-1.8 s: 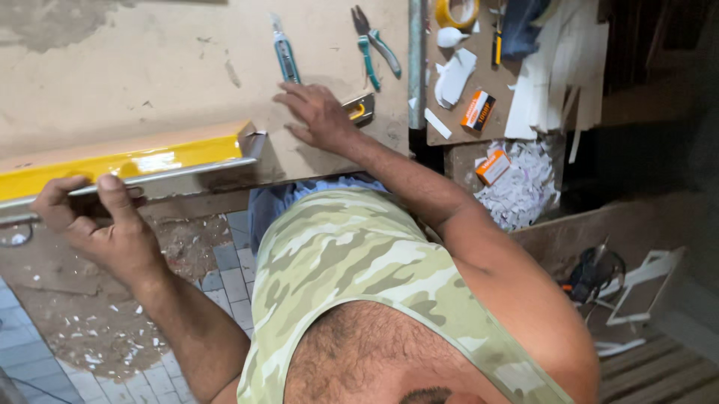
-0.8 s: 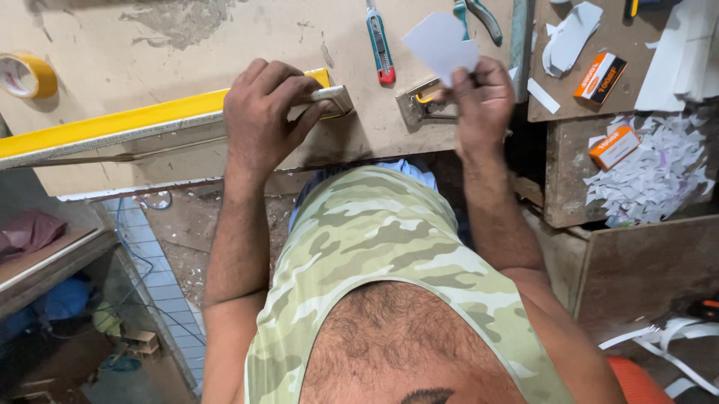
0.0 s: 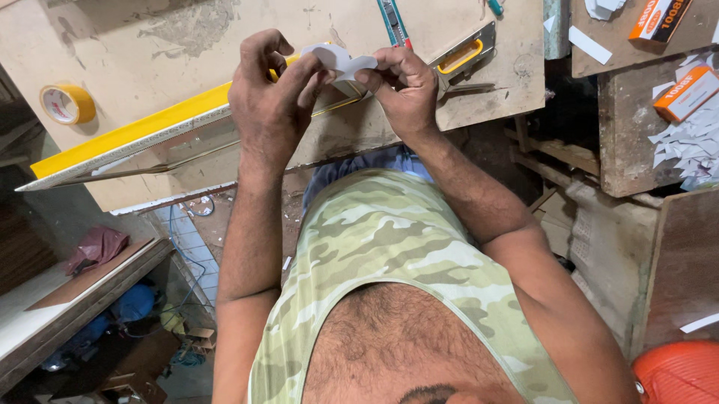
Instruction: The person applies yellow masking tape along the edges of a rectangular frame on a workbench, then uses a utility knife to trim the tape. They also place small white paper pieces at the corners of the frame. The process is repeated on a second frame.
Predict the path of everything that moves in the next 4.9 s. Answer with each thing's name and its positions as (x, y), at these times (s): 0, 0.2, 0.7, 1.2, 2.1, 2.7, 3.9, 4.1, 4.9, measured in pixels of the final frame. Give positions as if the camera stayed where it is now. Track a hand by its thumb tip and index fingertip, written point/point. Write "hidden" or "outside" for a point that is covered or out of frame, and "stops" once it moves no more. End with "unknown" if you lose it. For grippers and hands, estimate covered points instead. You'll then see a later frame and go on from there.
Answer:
rectangular picture frame with yellow-taped back and white corners: (191, 129) (191, 130) (176, 144) (193, 182) (223, 152) (225, 154) (240, 135) (204, 165) (175, 181)
metal staple gun with yellow handle: (463, 58) (463, 58) (463, 58) (463, 58) (463, 58) (405, 109) (420, 93) stops
white paper corner piece: (340, 64) (344, 63) (339, 95) (334, 160) (343, 115) (346, 109) stops
left hand: (329, 76)/(310, 63) (333, 76)/(315, 64) (333, 113)/(324, 89) (209, 188)/(195, 178) (350, 135)/(341, 104) (356, 123)/(346, 109) (195, 204)/(168, 216) (184, 254)/(169, 256) (156, 231)/(130, 229)
right hand: (360, 75)/(370, 63) (358, 74)/(374, 56) (338, 112)/(353, 83) (352, 164)/(360, 143) (368, 118)/(354, 112) (404, 124)/(411, 108) (358, 119)/(354, 92) (326, 138)/(302, 120) (531, 23)/outside

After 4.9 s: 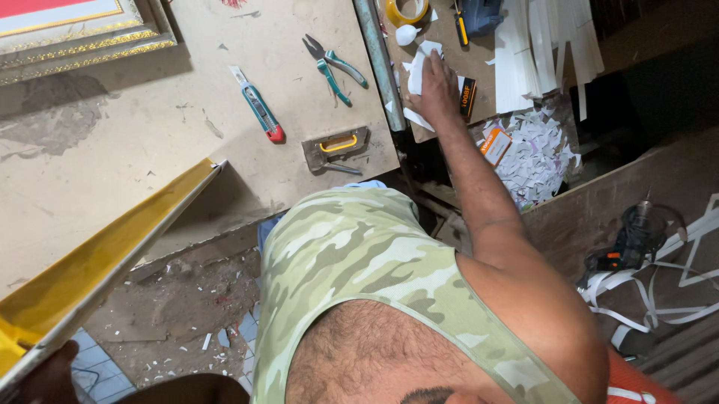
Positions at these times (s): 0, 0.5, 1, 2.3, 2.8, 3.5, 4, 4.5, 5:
rectangular picture frame with yellow-taped back and white corners: (101, 269) (15, 274) hidden (72, 379) (140, 228) (150, 210) (164, 209) (170, 204) (171, 198)
metal staple gun with yellow handle: (337, 149) (337, 149) (337, 149) (337, 149) (337, 149) (308, 137) (293, 154) (305, 147) (343, 117)
white paper corner piece: hidden (432, 63) (77, 208) (231, 381) (253, 192) (222, 177) stops
left hand: (78, 330)/(41, 335) (84, 300)/(17, 293) (93, 282)/outside (200, 403)/(148, 376) (261, 217)/(249, 192) (267, 178)/(250, 171) (269, 171)/(252, 165) (270, 166)/(254, 158) (206, 221)/(184, 241)
right hand: (406, 97)/(420, 63) (419, 86)/(417, 84) (188, 162)/(190, 129) (284, 351)/(272, 311) (283, 187)/(277, 185) (315, 161)/(303, 130) (285, 168)/(298, 156) (284, 168)/(294, 157) (304, 164)/(309, 144)

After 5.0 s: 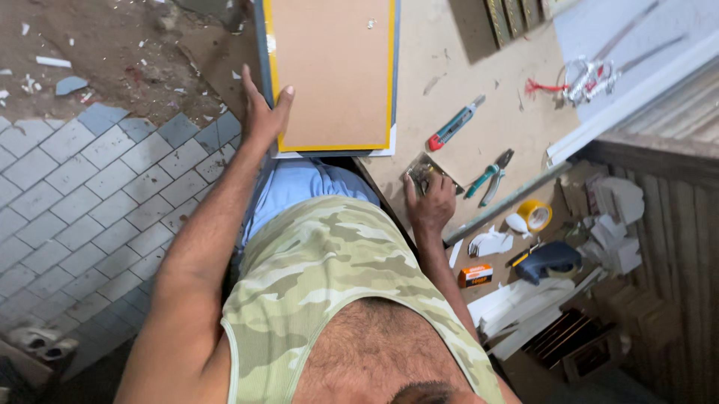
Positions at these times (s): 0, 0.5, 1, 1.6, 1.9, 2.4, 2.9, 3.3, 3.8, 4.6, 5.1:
rectangular picture frame with yellow-taped back and white corners: (331, 62) (385, 62) (183, 147) (17, 264) outside outside (43, 315) stops
rectangular picture frame with red sword display and brown back: hidden (279, 92) (279, 92) (279, 92) (279, 92) (279, 92) (279, 92) (279, 92) (279, 92) (279, 92) (223, 105)
yellow tape roll: hidden hidden (219, 123) (219, 123) (219, 123) (219, 123) (219, 123) (219, 123) (81, 102) outside outside
metal staple gun with yellow handle: (429, 174) (263, 263) stops
left hand: (298, 92)/(256, 68) (320, 143)/(321, 120) (148, 244)/(167, 224) (87, 384)/(89, 375) (148, 375)/(154, 368) (122, 351)/(128, 343) (7, 356)/(0, 353) (8, 320)/(3, 315) (42, 228)/(31, 216) outside (24, 140)/(12, 126)
right hand: (405, 179)/(425, 178) (407, 197)/(395, 175) (214, 232)/(212, 215) (36, 284)/(30, 272) outside outside (43, 222)/(31, 208) (86, 205)/(84, 190) (175, 194)/(184, 180) (193, 192)/(205, 184) unknown

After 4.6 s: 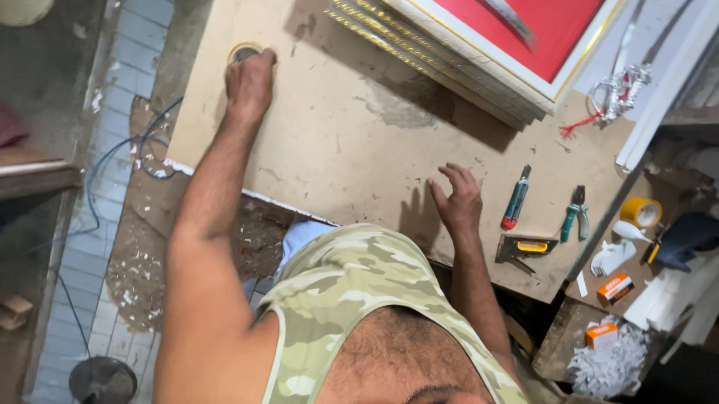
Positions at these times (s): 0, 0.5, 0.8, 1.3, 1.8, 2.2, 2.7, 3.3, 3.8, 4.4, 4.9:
rectangular picture frame with red sword display and brown back: (506, 34) (468, 50) (443, 61) (394, 82) (322, 136) (320, 147) (329, 163) (368, 179) stops
yellow tape roll: (245, 56) (310, 141) (313, 164) (316, 188) (298, 251) (301, 253) (326, 237) (358, 235) (346, 263) (354, 256) (360, 254)
left hand: (265, 64)/(271, 57) (297, 158)/(289, 146) (299, 174)/(291, 162) (312, 194)/(305, 184) (307, 257)/(298, 245) (314, 257)/(305, 244) (338, 245)/(328, 228) (358, 242)/(341, 219) (358, 263)/(354, 254) (368, 252)/(362, 248) (370, 243)/(366, 244)

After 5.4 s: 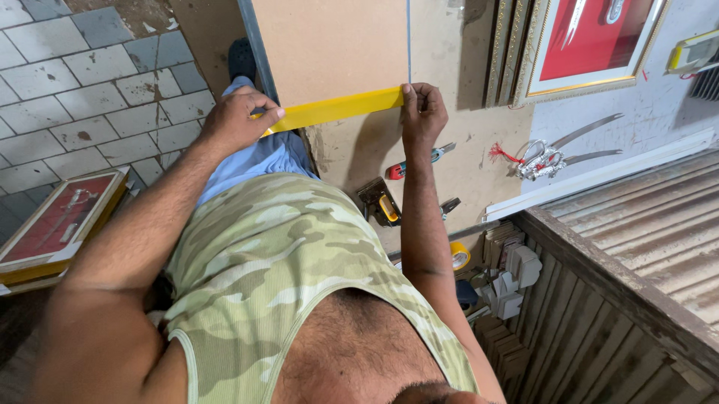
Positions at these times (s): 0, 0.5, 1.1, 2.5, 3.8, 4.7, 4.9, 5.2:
rectangular picture frame with red sword display and brown back: (331, 54) (331, 54) (331, 54) (331, 54) (331, 54) (331, 54) (331, 54) (338, 18)
yellow tape roll: (262, 119) (267, 118) (269, 113) (284, 100) (284, 44) (275, 48) (281, 53) (311, 74)
teal and red utility knife: (413, 164) (413, 164) (421, 147) (320, 112) (332, 6) stops
left hand: (281, 115)/(273, 111) (285, 111)/(278, 109) (286, 107)/(279, 104) (292, 89)/(290, 87) (309, 98)/(311, 65) (291, 94)/(304, 68) (293, 99)/(307, 71) (319, 114)/(337, 73)
right hand: (408, 86)/(411, 90) (302, 138)/(313, 95) (418, 137)/(442, 143) (303, 124)/(317, 124) (362, 87)/(352, 61) (377, 76)/(377, 48) (464, 43)/(470, 34) (367, 89)/(370, 110)

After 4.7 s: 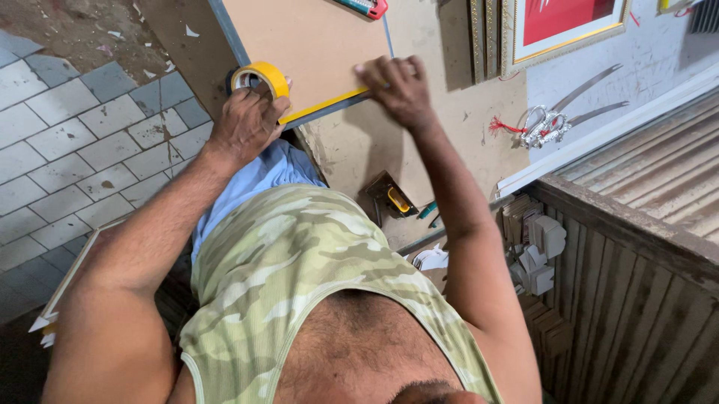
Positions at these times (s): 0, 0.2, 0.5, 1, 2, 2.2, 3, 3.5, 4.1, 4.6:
rectangular picture frame with red sword display and brown back: (309, 45) (309, 45) (321, 40) outside stops
yellow tape roll: (259, 85) (265, 90) (298, 103) (266, 106) (168, 27) (163, 17) (173, 3) (180, 7) (183, 5) (195, 20)
left hand: (282, 125)/(288, 101) (284, 129)/(291, 104) (313, 139)/(322, 99) (277, 120)/(278, 88) (201, 62)/(190, 37) (190, 41)/(180, 16) (198, 18)/outside (209, 20)/(187, 3) (213, 16)/outside (217, 33)/(202, 16)
right hand: (366, 92)/(361, 67) (451, 47)/(455, 36) (358, 106)/(365, 124) (309, 134)/(322, 133) (356, 186)/(355, 185) (354, 179)/(352, 179) (365, 170)/(364, 170) (362, 165)/(372, 166) (318, 150)/(363, 156) (293, 139)/(342, 145)

